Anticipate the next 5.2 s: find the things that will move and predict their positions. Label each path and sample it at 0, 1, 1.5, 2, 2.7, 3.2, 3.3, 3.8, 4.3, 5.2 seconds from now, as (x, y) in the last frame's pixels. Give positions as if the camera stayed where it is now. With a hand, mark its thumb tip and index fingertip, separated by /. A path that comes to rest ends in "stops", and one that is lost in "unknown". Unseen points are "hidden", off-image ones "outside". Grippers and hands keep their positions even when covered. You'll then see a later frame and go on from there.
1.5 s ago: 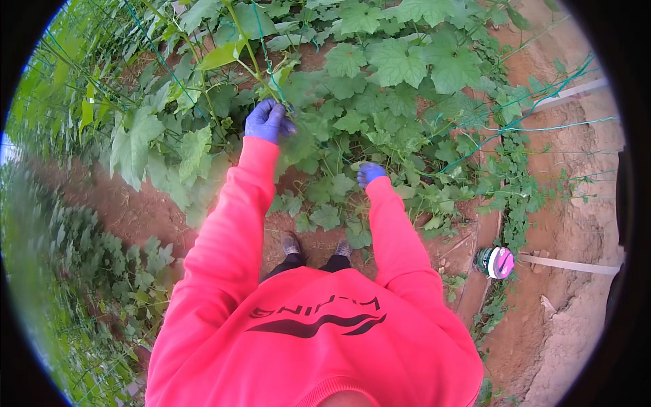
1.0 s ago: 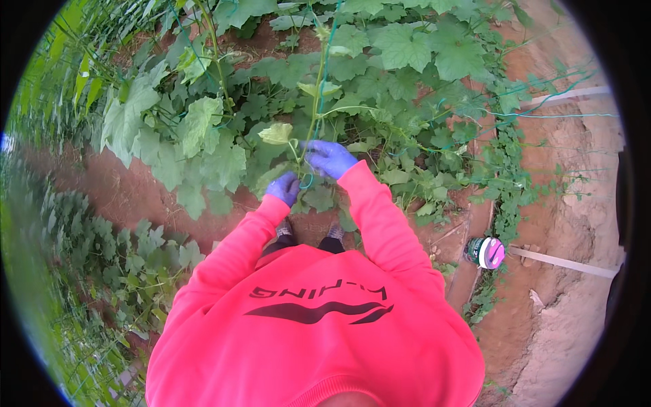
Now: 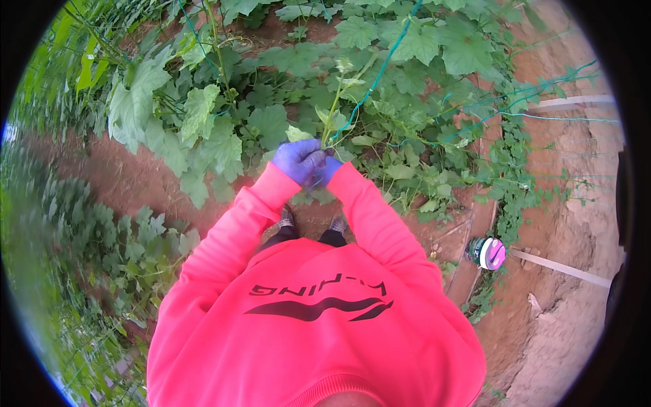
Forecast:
leafy gourd vine: (323, 140) (316, 131) (309, 150) (308, 154) (321, 160) (319, 165) (322, 165) (304, 165) (324, 154) (299, 159)
green support string: (376, 79) (381, 87) (348, 81) (324, 73) (375, 83) (383, 94) (381, 93) (357, 92) (349, 84) (281, 72)
left hand: (322, 156)/(324, 156) (318, 146)/(323, 147) (305, 163)/(302, 154) (300, 152)/(303, 152) (317, 160)/(317, 155) (312, 169)/(314, 159) (316, 173)/(318, 163) (310, 178)/(317, 169) (320, 165)/(313, 166) (302, 131)/(308, 131)
right hand: (302, 173)/(300, 170) (363, 107)/(361, 112) (309, 178)/(310, 184) (319, 176)/(323, 174) (325, 150)/(322, 150) (316, 179)/(316, 180) (315, 178)/(315, 180) (309, 179)/(309, 183) (342, 155)/(341, 154) (305, 152)/(305, 150)

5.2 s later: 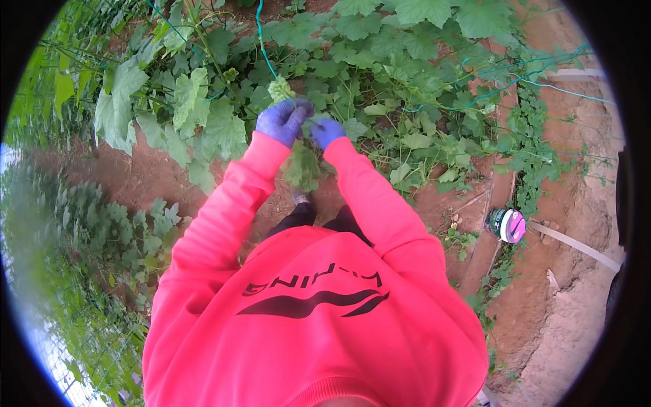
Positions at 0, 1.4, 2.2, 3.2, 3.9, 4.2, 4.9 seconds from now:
leafy gourd vine: (303, 137) (292, 60) stops
leafy gourd vine: (193, 94) (212, 75) (156, 69) (189, 80) (193, 106) (187, 106) (203, 97)
green support string: (263, 49) outside stops
green support string: (168, 22) (168, 22) (196, 8) outside (200, 23) (199, 28) outside
left hand: (301, 108)/(309, 106) (226, 118)/(224, 116) (182, 80)/(181, 68) (227, 102)/(220, 91) (228, 119)/(226, 116) (217, 118)/(213, 112) (238, 109)/(239, 111)
right hand: (311, 128)/(311, 125) (229, 92)/(227, 88) (218, 88)/(222, 88) (238, 106)/(239, 105) (235, 121)/(238, 123) (235, 124)/(240, 124) (245, 137)/(243, 129)

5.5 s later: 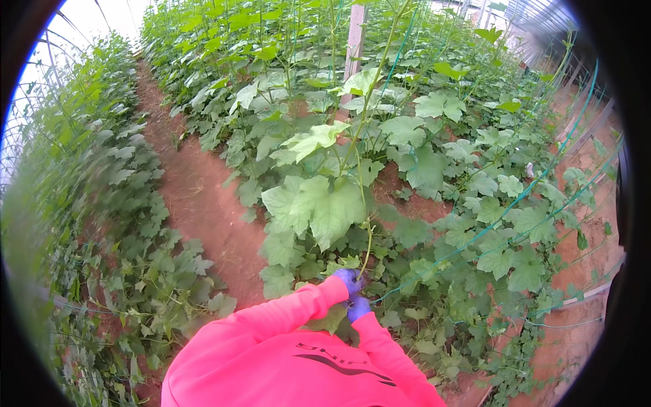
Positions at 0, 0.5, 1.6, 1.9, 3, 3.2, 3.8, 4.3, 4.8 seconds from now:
leafy gourd vine: (364, 265) (353, 287) (353, 289) (350, 291) (265, 305) (279, 312) (333, 354) (344, 336) (368, 325)
green support string: (498, 219) (488, 256) (441, 215) (446, 222) (393, 231) stops
left hand: (365, 282)/(360, 281) (341, 305)/(334, 305) (322, 313)/(317, 312) (319, 314)/(315, 312) (319, 307)/(311, 318) (295, 306)/(294, 312) (305, 324)/(309, 327) (320, 302)/(319, 304) (338, 301)/(345, 294)
right hand: (342, 299)/(342, 297) (381, 266)/(384, 257) (369, 266)/(364, 269) (366, 269)/(361, 271) (333, 292)/(323, 294) (362, 292)/(358, 290) (391, 336)/(385, 335) (366, 346)/(360, 345) (382, 339)/(378, 339)

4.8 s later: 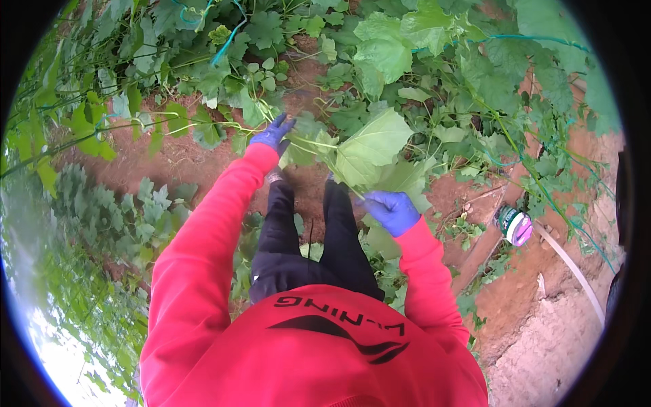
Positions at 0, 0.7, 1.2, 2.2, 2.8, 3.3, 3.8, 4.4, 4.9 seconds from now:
leafy gourd vine: (341, 168) (332, 178) (328, 234) hidden hidden hidden hidden hidden hidden
green support string: hidden hidden hidden hidden (35, 76) (45, 90) (60, 53) (74, 75) hidden
left hand: (285, 142)/(289, 126) (300, 126)/(297, 122) (265, 89)/(259, 88) (311, 201)/(313, 198) (134, 137)/(123, 129) (113, 125)/(122, 120) (138, 138)/(145, 133) (151, 157)/(164, 153) unknown
right hand: (368, 204)/(362, 202) (350, 215)/(347, 210) (370, 274)/(365, 265) (389, 227)/(388, 220) (157, 109)/(156, 78) (229, 148)/(236, 146) (144, 129)/(155, 109) (94, 181)/(100, 165) (140, 142)/(140, 117)

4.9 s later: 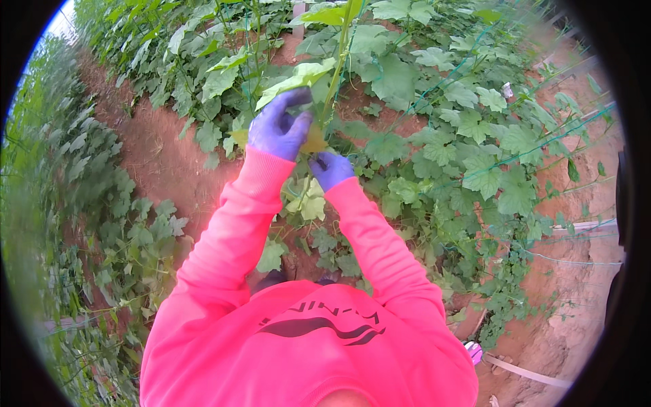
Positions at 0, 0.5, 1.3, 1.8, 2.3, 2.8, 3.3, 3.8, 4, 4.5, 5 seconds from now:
gourd vine with a large leaf: (318, 137) (308, 116) (304, 68) (316, 165) (311, 179) (311, 121) (304, 113) (328, 118) (307, 147) (294, 183) (304, 177)
green support string: (341, 76) (326, 78) (365, 74) (340, 90) (328, 105) (340, 61) (339, 33) (394, 47) (421, 57) (335, 116) (335, 116)
left hand: (308, 118)/(307, 103) (308, 108)/(315, 107) (307, 61)/(314, 62) (303, 203)/(302, 201) (288, 194)/(289, 187) (314, 131)/(317, 125) (302, 126)/(312, 127) (325, 127)/(334, 131) (302, 158)/(309, 159) (282, 224)/(279, 223) (296, 181)/(296, 171)
right hand: (314, 164)/(318, 156) (312, 172)/(315, 153) (337, 154)/(339, 149) (311, 183)/(317, 170) (311, 187)/(301, 191) (338, 147)/(337, 135) (303, 120)/(309, 110) (345, 131)/(352, 125) (386, 103)/(393, 98) (290, 192)/(290, 192) (300, 192)/(296, 195)

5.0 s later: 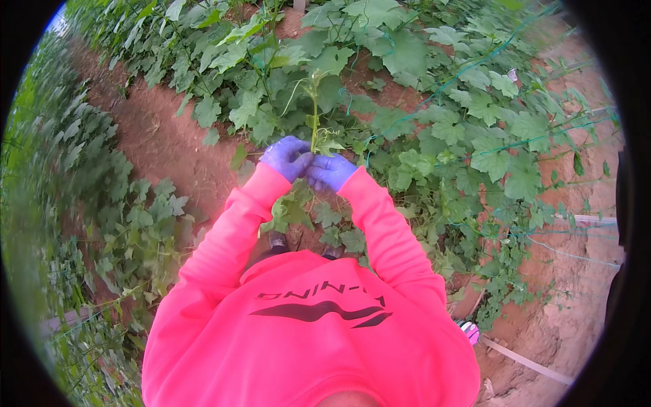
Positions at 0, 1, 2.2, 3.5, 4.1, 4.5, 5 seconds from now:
gourd vine with a large leaf: (312, 153) (324, 162) (342, 185) (336, 151) (360, 134) (363, 136) (367, 162)
green support string: (453, 79) (415, 83) (416, 109) (415, 125) (321, 85) (340, 89) (450, 115)
left hand: (305, 157)/(304, 147) (315, 177)/(314, 177) (337, 177)/(338, 171) (336, 159)/(337, 154) (338, 65)/(350, 65) (344, 86)/(352, 84) (325, 165)/(330, 157)
right hand: (308, 168)/(304, 171) (375, 121)/(374, 118) (339, 177)/(337, 169) (316, 227)/(318, 226) (331, 136)/(336, 125) (389, 154)/(400, 147) (312, 239)/(312, 241)

